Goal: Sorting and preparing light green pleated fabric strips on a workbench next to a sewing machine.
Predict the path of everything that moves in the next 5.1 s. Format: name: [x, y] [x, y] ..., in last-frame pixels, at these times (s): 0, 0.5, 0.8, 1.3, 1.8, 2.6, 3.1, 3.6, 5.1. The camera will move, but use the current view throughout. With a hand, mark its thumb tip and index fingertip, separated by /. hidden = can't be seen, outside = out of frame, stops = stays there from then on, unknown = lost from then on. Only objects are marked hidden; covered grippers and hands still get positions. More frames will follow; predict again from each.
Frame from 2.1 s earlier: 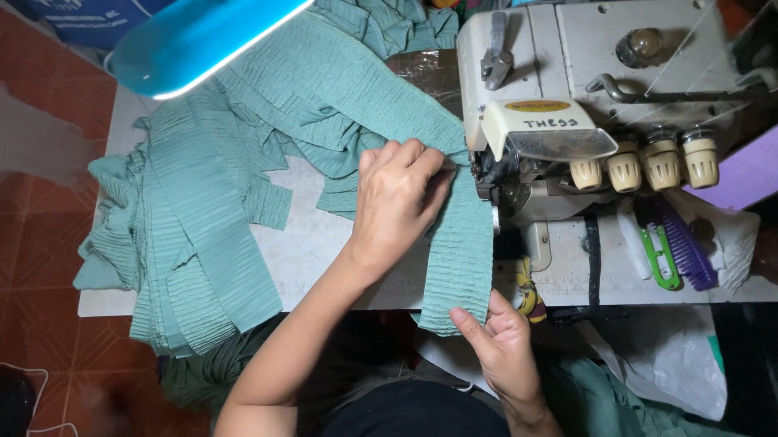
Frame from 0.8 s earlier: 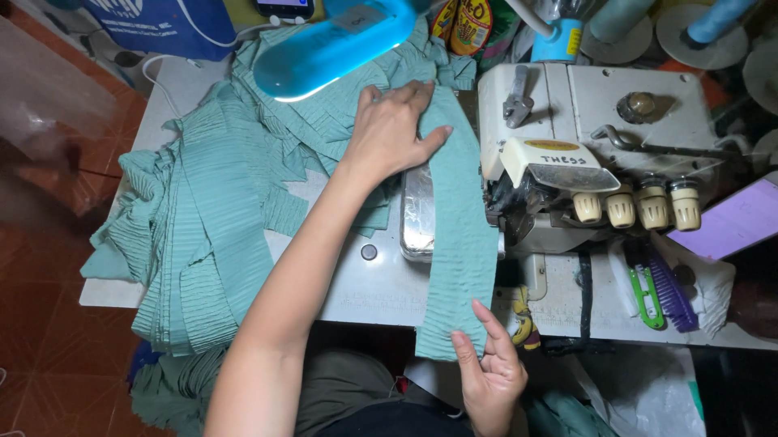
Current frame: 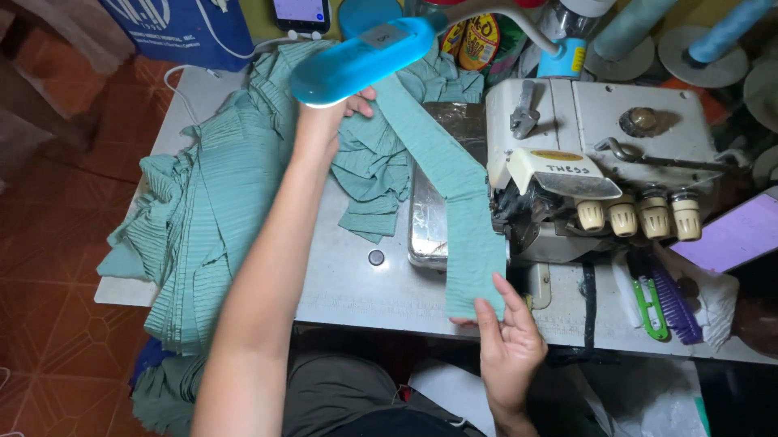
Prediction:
light green pleated fabric strip: [446, 164] [404, 135] [401, 122] [401, 122] [401, 122] [401, 122] [401, 122] [401, 122] hidden
light green pleated fabric strip: [253, 194] [253, 194] [253, 194] [230, 221] [284, 282] [464, 291] [473, 284] [475, 266] [443, 158]
left hand: [352, 70]/[364, 73] [313, 58]/[310, 44] [298, 120]/[297, 105] [279, 333]/[272, 312] [386, 385]/[375, 388] [481, 228]/[469, 225] [486, 207]/[472, 207] [484, 243]/[485, 186] [356, 74]/[364, 74]
right hand: [478, 306]/[498, 278] [488, 263]/[491, 239] [487, 259]/[493, 235] [461, 294]/[457, 280] [374, 411]/[372, 319] [437, 362]/[419, 354] [446, 352]/[428, 344] [456, 348]/[451, 331] [474, 294]/[490, 261]

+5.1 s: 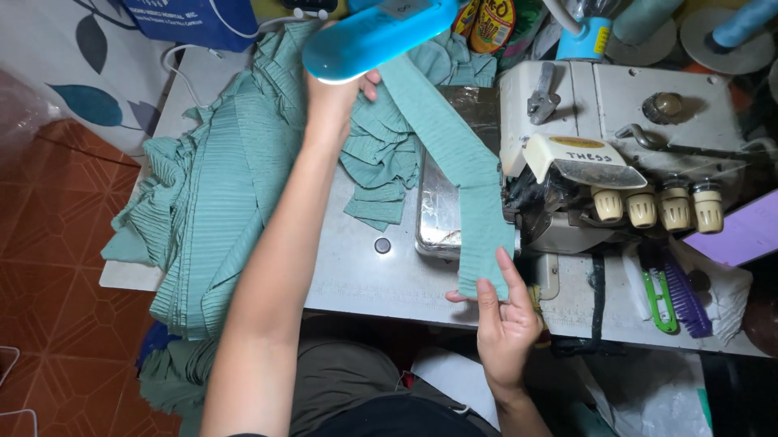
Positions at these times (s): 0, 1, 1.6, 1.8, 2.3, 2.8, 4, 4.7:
light green pleated fabric strip: [452, 146] [404, 110] [404, 110] [404, 110] [404, 110] [404, 110] [404, 110] hidden
light green pleated fabric strip: [253, 182] [253, 182] [256, 181] [312, 235] [450, 260] [488, 283] [483, 228] [479, 192]
left hand: [365, 57]/[373, 56] [236, 200]/[216, 192] [243, 240]/[247, 258] [318, 295]/[314, 288] [406, 365]/[401, 315] [493, 295]/[497, 246] [486, 180]/[485, 128] [433, 90]/[422, 95]
right hand: [481, 284]/[499, 251] [500, 276]/[496, 252] [374, 281]/[350, 262] [356, 243]/[312, 250] [445, 215]/[424, 197] [470, 297]/[469, 263] [470, 314]/[517, 276] [473, 315]/[501, 281]

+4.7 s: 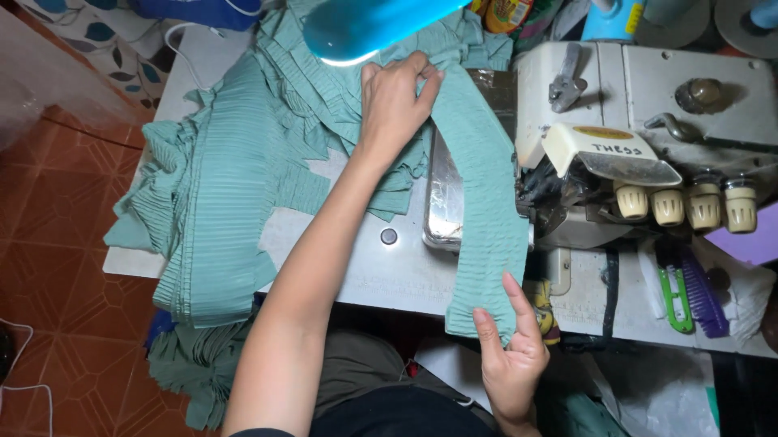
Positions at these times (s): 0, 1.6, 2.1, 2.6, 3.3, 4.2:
light green pleated fabric strip: [489, 185] [385, 117] stops
light green pleated fabric strip: [229, 194] [229, 194] [229, 194] [230, 176] [398, 418] [471, 306]
left hand: [443, 75]/[431, 80] [237, 56]/[230, 43] [191, 243]/[191, 233] [230, 280]/[218, 287] [415, 356]/[403, 373] [485, 253]/[510, 236]

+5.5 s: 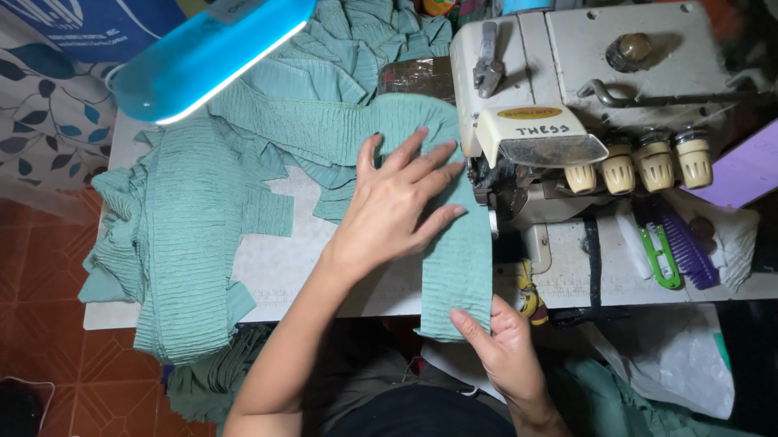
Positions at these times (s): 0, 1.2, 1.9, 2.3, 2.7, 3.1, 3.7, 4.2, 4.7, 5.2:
light green pleated fabric strip: [459, 249] [456, 176] [411, 113] [384, 95] [362, 104] stops
light green pleated fabric strip: [194, 237] [194, 237] [194, 237] [194, 237] [194, 237] [208, 228] [191, 217] [340, 259] [445, 284] [496, 297]
light green pleated fabric piece: hidden hidden hidden hidden hidden hidden hidden hidden [290, 323] [326, 275]
left hand: [463, 208]/[459, 164] [375, 62]/[365, 68] [247, 19]/[255, 25] [249, 26]/outside [205, 126]/[200, 101] [214, 333]/[195, 349] [140, 324]/[144, 328] [369, 418]/outside [439, 290]/[425, 232] [303, 282]/[316, 248]
right hand: [455, 313]/[449, 287] [469, 315]/[496, 279] [474, 252]/[479, 225] [468, 238]/[477, 208] [462, 268]/[477, 227] [410, 294]/[403, 271] [311, 300]/[296, 288] [229, 174]/[211, 173] [447, 290]/[441, 258] [496, 281]/[475, 270]

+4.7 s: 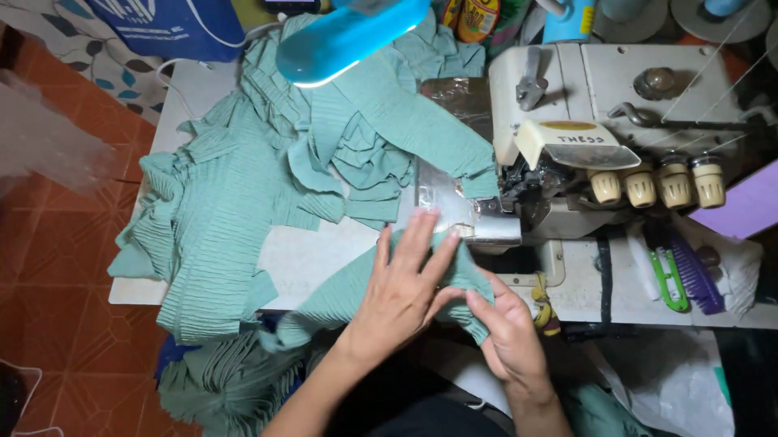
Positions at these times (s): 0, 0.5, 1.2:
light green pleated fabric strip: [462, 291] [512, 306] [475, 277]
light green pleated fabric piece: [319, 310] [349, 272] [310, 173]
left hand: [465, 289]/[457, 233] [327, 276]/[342, 245] [293, 168]/[290, 156]
right hand: [468, 293]/[463, 263] [518, 286]/[497, 275] [491, 258]/[475, 232]

